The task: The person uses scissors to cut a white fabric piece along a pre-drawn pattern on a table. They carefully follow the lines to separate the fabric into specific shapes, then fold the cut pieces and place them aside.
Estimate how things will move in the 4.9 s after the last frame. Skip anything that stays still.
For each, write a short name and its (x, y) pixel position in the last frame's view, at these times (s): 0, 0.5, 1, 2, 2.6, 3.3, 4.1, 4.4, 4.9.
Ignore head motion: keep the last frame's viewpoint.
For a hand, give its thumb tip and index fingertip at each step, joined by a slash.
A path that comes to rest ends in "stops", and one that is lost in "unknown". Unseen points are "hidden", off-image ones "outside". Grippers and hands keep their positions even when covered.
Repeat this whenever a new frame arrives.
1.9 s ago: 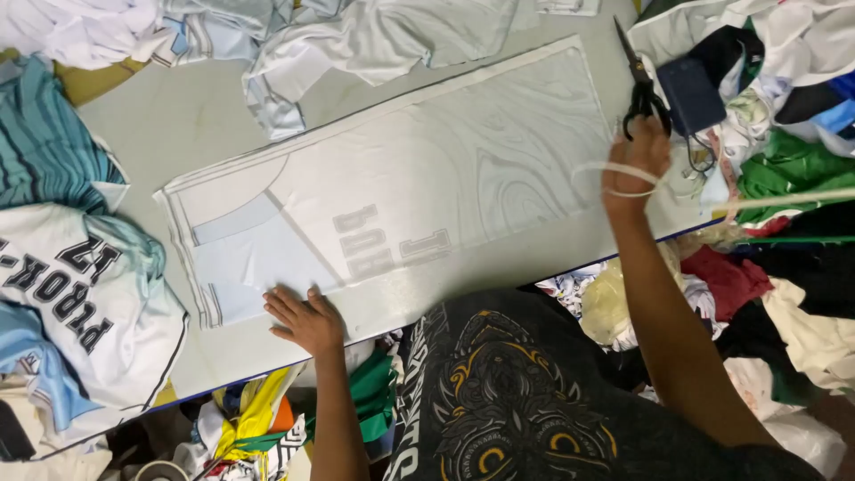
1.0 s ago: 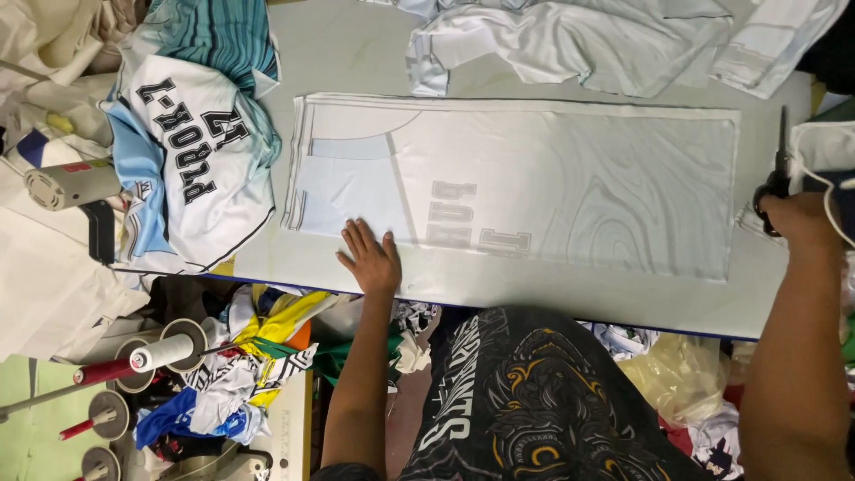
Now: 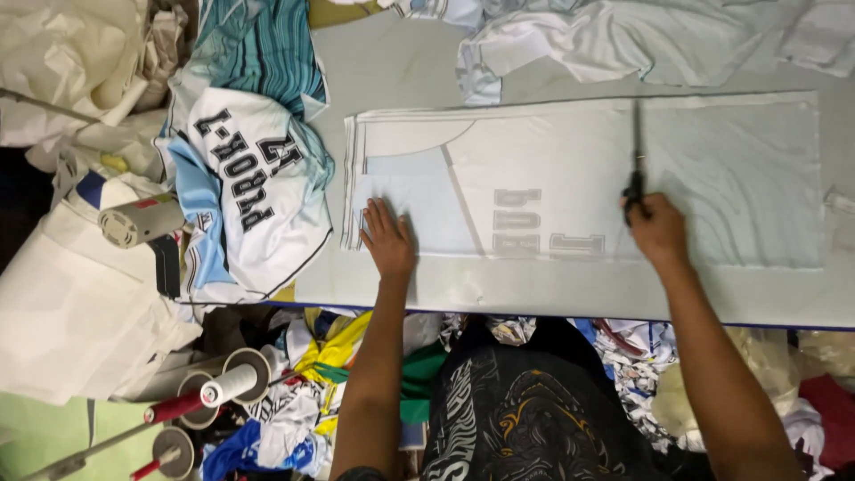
black-handled scissors: (636, 171) (754, 154) (758, 153) (503, 286) (439, 298) (428, 290) (431, 282) (425, 277) (428, 274)
left hand: (401, 217)/(380, 200) (396, 204)/(375, 186) (396, 203)/(370, 185) (403, 250)/(378, 231) (387, 242)/(371, 224) stops
right hand: (630, 204)/(636, 207) (734, 182)/(750, 196) (730, 180)/(753, 190) (514, 310)/(523, 326) (432, 317)/(452, 335) (419, 309)/(440, 328) (425, 293)/(446, 307) (416, 295)/(438, 312) (422, 289)/(446, 303)

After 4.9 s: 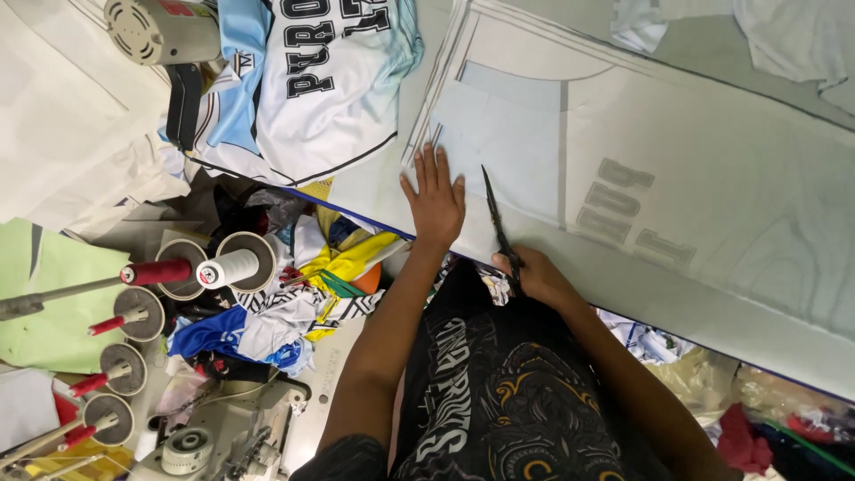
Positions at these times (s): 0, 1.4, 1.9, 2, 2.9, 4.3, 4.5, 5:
black-handled scissors: (501, 234) (512, 205) (512, 188) (513, 188) (500, 169) (474, 143) (477, 149) (577, 232)
small light blue fabric offcut: (436, 150) (436, 150) (436, 150) (436, 150) (436, 150) (436, 150) (426, 155) (465, 220)
right hand: (492, 249)/(508, 270) (503, 225)/(532, 242) (511, 204)/(537, 225) (514, 204)/(537, 225) (503, 187)/(530, 201) (475, 159)/(505, 168) (475, 162)/(502, 172) (581, 263)/(590, 278)

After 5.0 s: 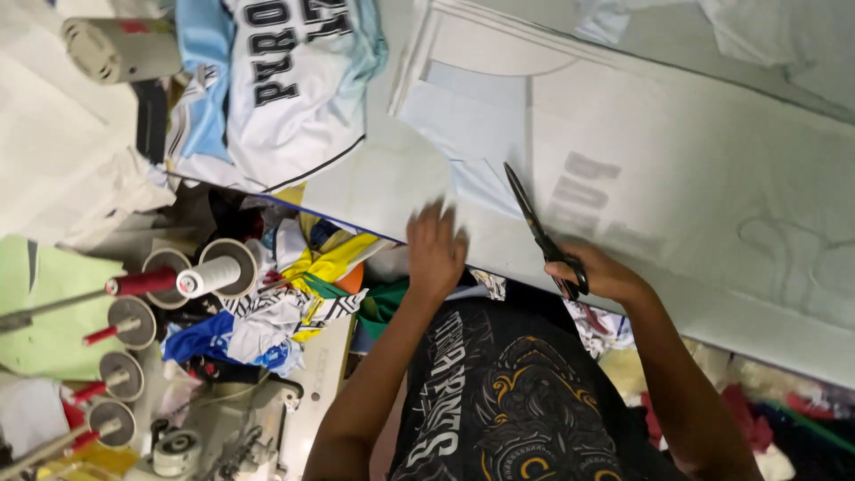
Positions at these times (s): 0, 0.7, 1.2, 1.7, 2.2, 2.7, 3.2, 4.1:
black-handled scissors: (541, 234) (660, 272) (694, 298) (703, 315) (765, 393) (755, 413) (758, 397) (789, 415)
small light blue fabric offcut: (436, 224) (454, 211) (480, 218) hidden hidden hidden hidden hidden
left hand: (462, 233)/(453, 208) (469, 221)/(471, 197) (499, 242)/(509, 206) (562, 256)/(578, 221) (802, 290)/(782, 228) outside outside outside
right hand: (545, 265)/(555, 279) (652, 299)/(641, 307) (682, 329)/(681, 331) (690, 346)/(694, 352) (759, 430)/(749, 434) (754, 441)/(742, 433) (754, 438)/(743, 426) (774, 452)/(766, 448)

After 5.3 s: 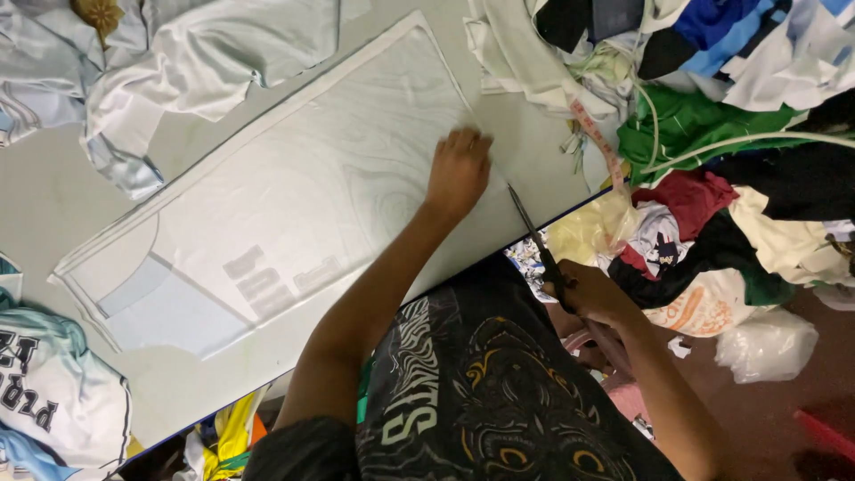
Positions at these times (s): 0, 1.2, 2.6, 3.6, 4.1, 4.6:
black-handled scissors: (541, 247) (532, 243) (515, 206) (506, 186) (503, 183) (498, 170)
left hand: (484, 154)/(489, 141) (471, 215)/(492, 199) stops
right hand: (541, 288)/(558, 290) (524, 276)/(544, 271) (503, 253)/(533, 245) (494, 229)/(525, 224) (489, 229)/(521, 222) (500, 210)/(513, 206)

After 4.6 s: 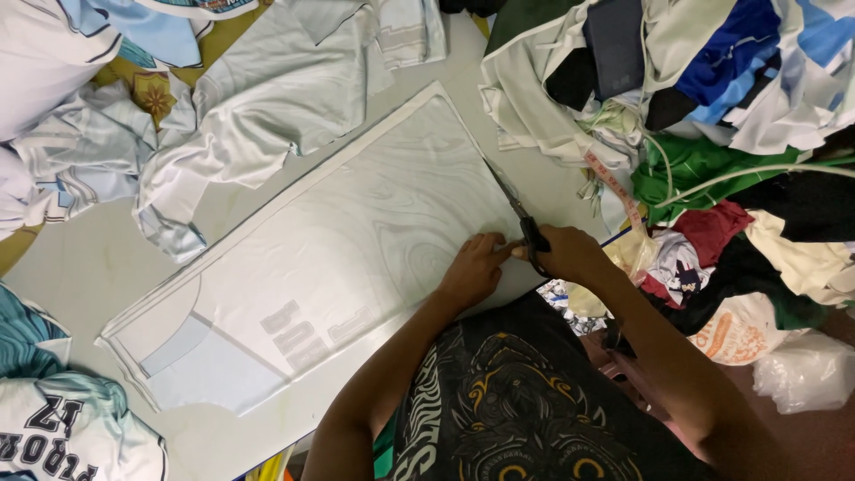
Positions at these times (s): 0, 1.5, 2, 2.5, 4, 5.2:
black-handled scissors: (522, 218) (505, 198) (493, 186) (495, 185) (476, 154) (508, 66)
left hand: (495, 261)/(518, 245) (495, 263)/(518, 246) (495, 261)/(518, 244) (494, 260)/(518, 245) (495, 259)/(520, 243) (465, 144)/(446, 112)
right hand: (528, 256)/(540, 250) (509, 232)/(522, 234) (483, 214)/(507, 225) (483, 205)/(513, 221) (455, 174)/(493, 189) (512, 88)/(536, 80)

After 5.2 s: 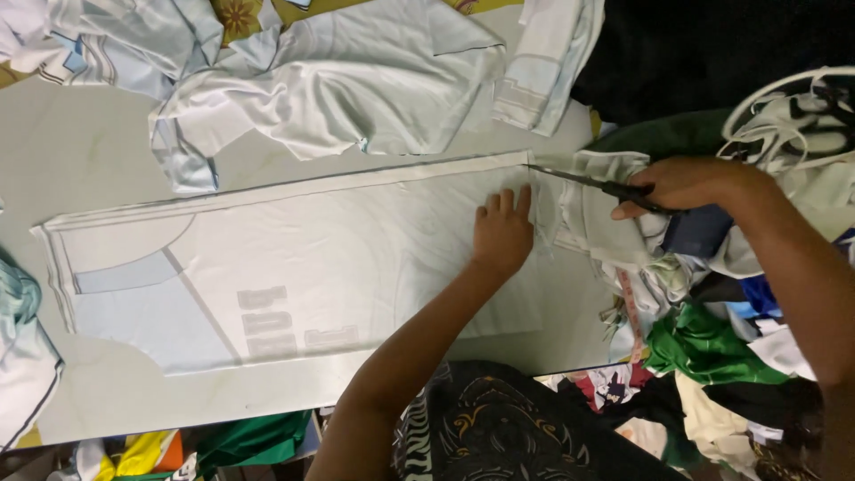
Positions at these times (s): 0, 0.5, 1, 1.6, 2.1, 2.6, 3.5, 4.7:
black-handled scissors: (615, 190) (606, 160) (599, 158) (596, 159) (587, 162) (576, 164) (567, 163) (543, 167)
right hand: (613, 216)/(629, 213) (615, 191)/(619, 174) (612, 192)/(638, 182) (610, 194)/(633, 178) (599, 193)/(632, 178) (593, 195)/(626, 179) (580, 194)/(602, 175) (559, 201)/(573, 171)

